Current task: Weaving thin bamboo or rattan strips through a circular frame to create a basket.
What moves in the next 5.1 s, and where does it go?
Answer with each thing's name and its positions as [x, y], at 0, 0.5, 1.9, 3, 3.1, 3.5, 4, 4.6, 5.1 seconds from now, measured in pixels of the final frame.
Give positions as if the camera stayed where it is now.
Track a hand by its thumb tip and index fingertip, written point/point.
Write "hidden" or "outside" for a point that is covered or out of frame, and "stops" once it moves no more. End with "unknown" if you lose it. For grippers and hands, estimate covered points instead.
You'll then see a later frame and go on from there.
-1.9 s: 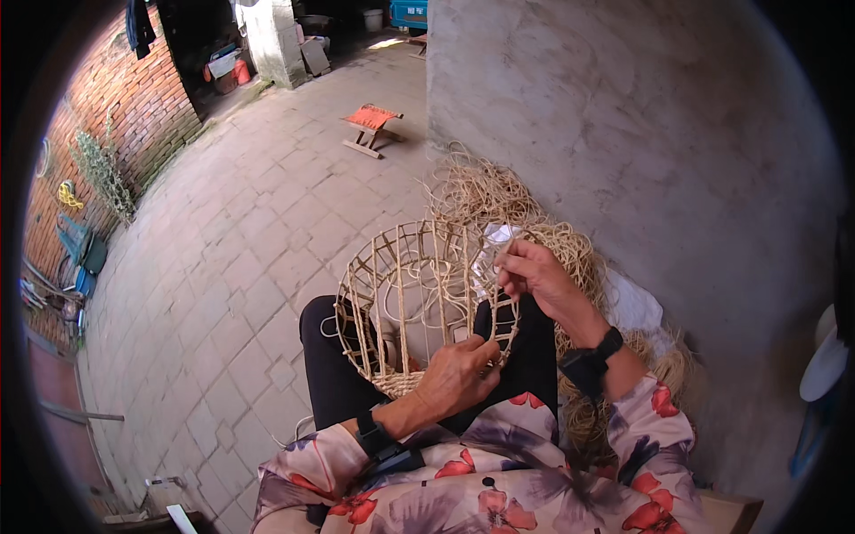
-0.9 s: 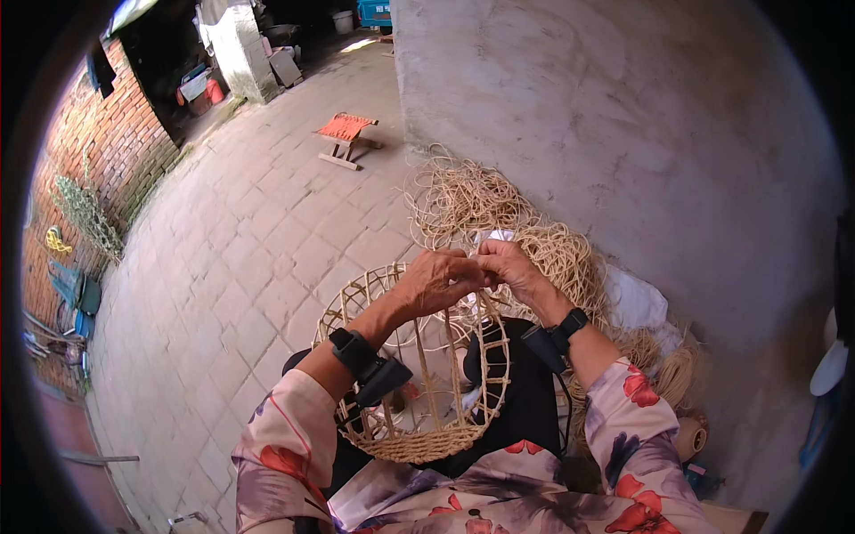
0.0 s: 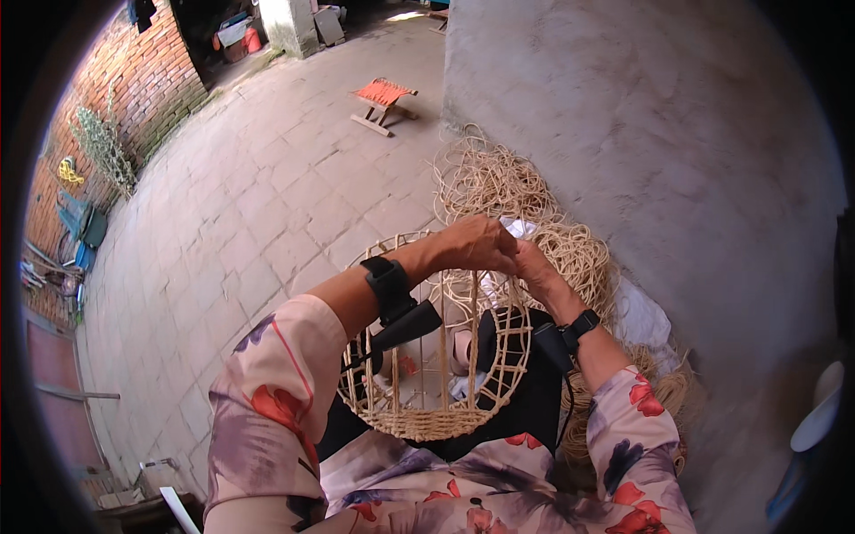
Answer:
thin rattan weaving strip: [514, 267] [515, 261] [498, 268] [503, 242] [509, 240] [509, 239] [512, 244] [512, 260] [488, 260]
left hand: [510, 271]/[501, 264] [506, 274]/[503, 272] [481, 245]/[480, 246] [477, 245]/[477, 245] [476, 244]/[476, 243] [495, 251]/[486, 244] [508, 266]/[492, 255] [501, 266]/[492, 259] [487, 251]/[492, 253]
right hand: [487, 253]/[487, 255] [520, 254]/[520, 261] [506, 287]/[516, 291] [507, 250]/[508, 250] [505, 247]/[507, 246] [497, 247]/[502, 246] [496, 255]/[500, 254] [515, 251]/[520, 260] [495, 267]/[502, 270]

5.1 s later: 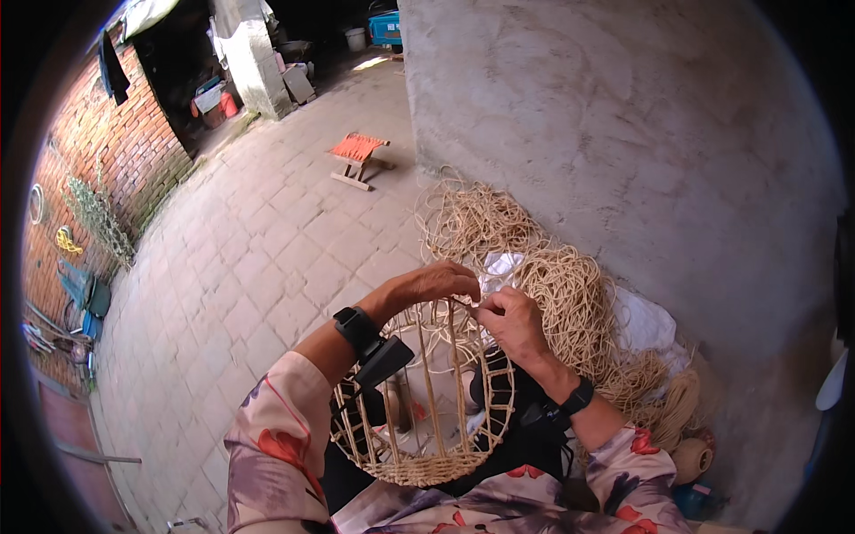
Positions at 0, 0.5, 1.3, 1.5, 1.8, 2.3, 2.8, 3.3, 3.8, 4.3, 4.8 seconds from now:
thin rattan weaving strip: [469, 307] [470, 308] [471, 311] [468, 309] [466, 310] [463, 311] [460, 310] [462, 311] [456, 306] [455, 307] [447, 296]
left hand: [466, 298]/[473, 299] [459, 310]/[461, 302] [459, 309]/[469, 302] [441, 288]/[461, 293] [447, 294]/[460, 283] [442, 296]/[463, 290] [442, 306]/[455, 310] [461, 326]/[464, 304] [453, 319]/[453, 297] [443, 310]/[441, 303] [441, 296]/[443, 291]
right hand: [476, 314]/[484, 314] [480, 314]/[482, 316] [477, 315]/[464, 329] [476, 316]/[468, 324] [480, 314]/[463, 322] [476, 315]/[463, 318] [474, 316]/[459, 319] [477, 314]/[459, 317] [475, 314]/[456, 315] [474, 313]/[455, 316] [442, 283]/[442, 298]

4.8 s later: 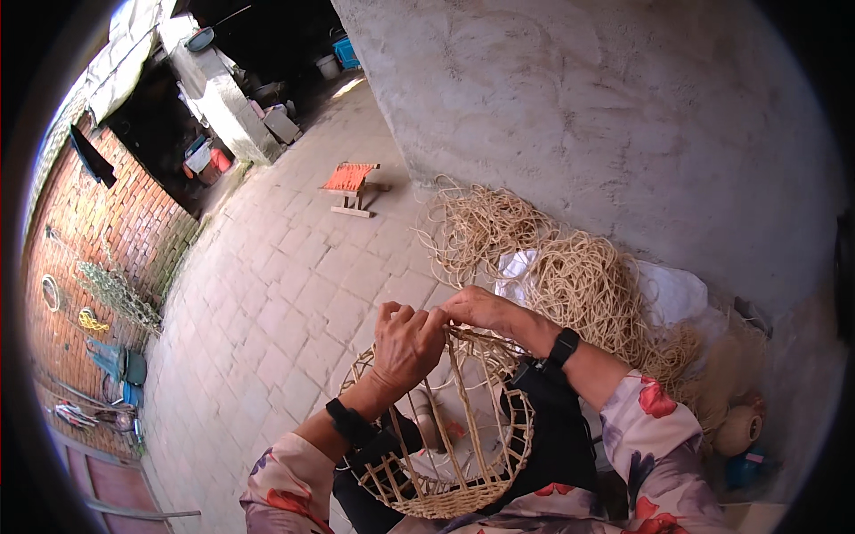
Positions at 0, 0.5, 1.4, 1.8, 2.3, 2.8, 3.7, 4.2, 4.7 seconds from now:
round woven basket frame: [436, 422] [433, 422] [437, 420] [435, 422] [436, 424] [433, 427] [441, 423] [442, 422] [455, 420]
thin rattan weaving strip: [448, 324] [446, 324] [508, 327] [500, 336] [503, 346] [502, 345] [480, 337] [482, 335] [482, 329]
left hand: [440, 327]/[440, 322] [437, 331]/[431, 324] [447, 330]/[446, 324] [447, 331]/[447, 326] [454, 351]/[462, 339] [466, 347]/[469, 342] [463, 343]/[477, 335] [481, 323]/[491, 331] [502, 293]/[500, 318]
right hand: [440, 311]/[446, 325] [448, 319]/[445, 320] [546, 326]/[546, 328] [548, 340]/[539, 337] [542, 350]/[539, 350] [539, 347]/[535, 342] [489, 345]/[493, 334] [495, 350]/[494, 335] [492, 332]/[489, 324]

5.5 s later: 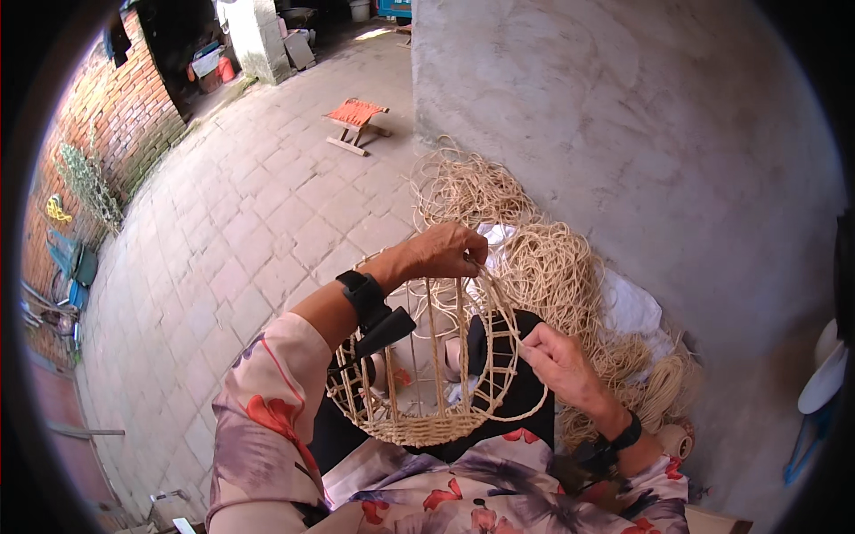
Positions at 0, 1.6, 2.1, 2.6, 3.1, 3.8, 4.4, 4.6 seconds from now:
thin rattan weaving strip: [510, 320] [481, 400] [480, 404] [480, 403] [481, 399] [474, 400] [475, 405] [479, 396]
left hand: [475, 274]/[476, 265] [440, 364]/[443, 356] [453, 386]/[456, 374] [472, 412]/[470, 396] [477, 414]/[478, 397] [476, 391]/[476, 375] [449, 390]/[461, 386] [467, 392]/[466, 387]
right hand: [525, 350]/[530, 355] [488, 428]/[495, 427] [484, 424]/[489, 420] [482, 406]/[486, 406] [480, 404]/[484, 405] [477, 426]/[485, 425] [495, 421]/[486, 415] [487, 420]/[480, 399]

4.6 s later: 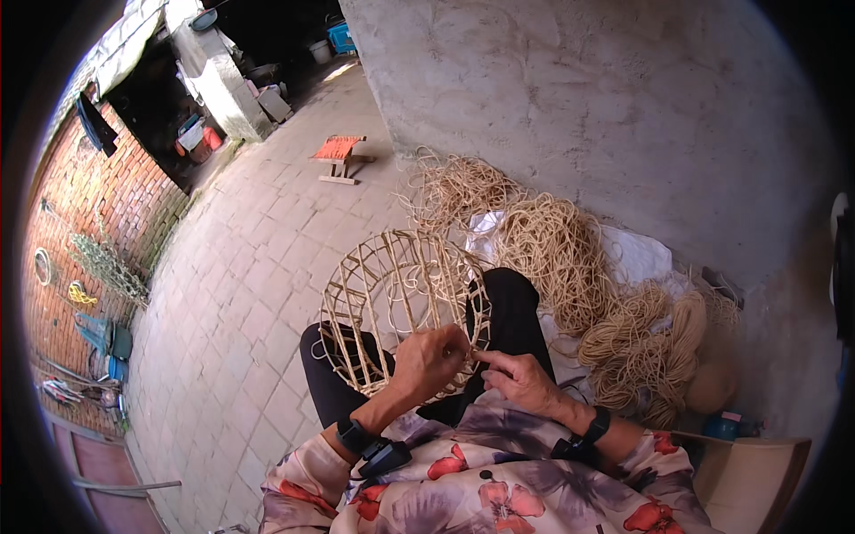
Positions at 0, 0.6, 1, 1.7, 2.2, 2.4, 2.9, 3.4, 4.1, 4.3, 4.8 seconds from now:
thin rattan weaving strip: [472, 354] [470, 356] [467, 368] [467, 370] [470, 368] [472, 356] [469, 355] [451, 345] [478, 339] [467, 354] [465, 348]
left hand: [459, 351]/[458, 346] [457, 355]/[457, 345] [454, 370]/[453, 359] [459, 373]/[460, 361] [463, 370]/[460, 364] [462, 359]/[455, 356] [447, 348]/[440, 347] [439, 328]/[435, 307] [431, 363]/[431, 353] [426, 369]/[422, 365] [430, 377]/[428, 370]
right hand: [485, 375]/[475, 358] [475, 371]/[476, 365] [475, 376]/[482, 375] [473, 386]/[480, 385] [485, 375]/[482, 384] [480, 359]/[474, 366] [473, 366]/[473, 362] [466, 361]/[464, 357] [490, 343]/[488, 338] [482, 360]/[477, 350] [483, 363]/[471, 353]

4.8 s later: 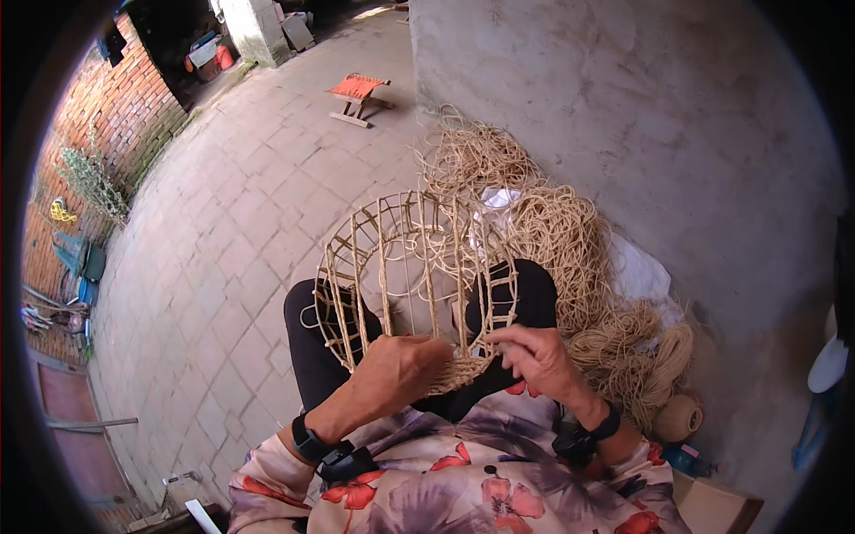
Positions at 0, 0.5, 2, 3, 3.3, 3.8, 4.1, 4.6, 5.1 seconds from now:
left hand: [442, 367]/[442, 359] [435, 364]/[434, 358] [471, 361]/[473, 355] [475, 354]/[472, 348] [461, 346]/[453, 344] [463, 346]/[459, 343] [463, 345]/[459, 343] [466, 349]/[463, 345] [464, 345]/[456, 340]
right hand: [500, 361]/[490, 347] [482, 352]/[480, 352] [495, 369]/[487, 353] [487, 347]/[496, 345] [488, 346]/[491, 340] [491, 350]/[498, 342] [489, 339]/[498, 334] [523, 370]/[514, 348] [503, 347]/[505, 337]

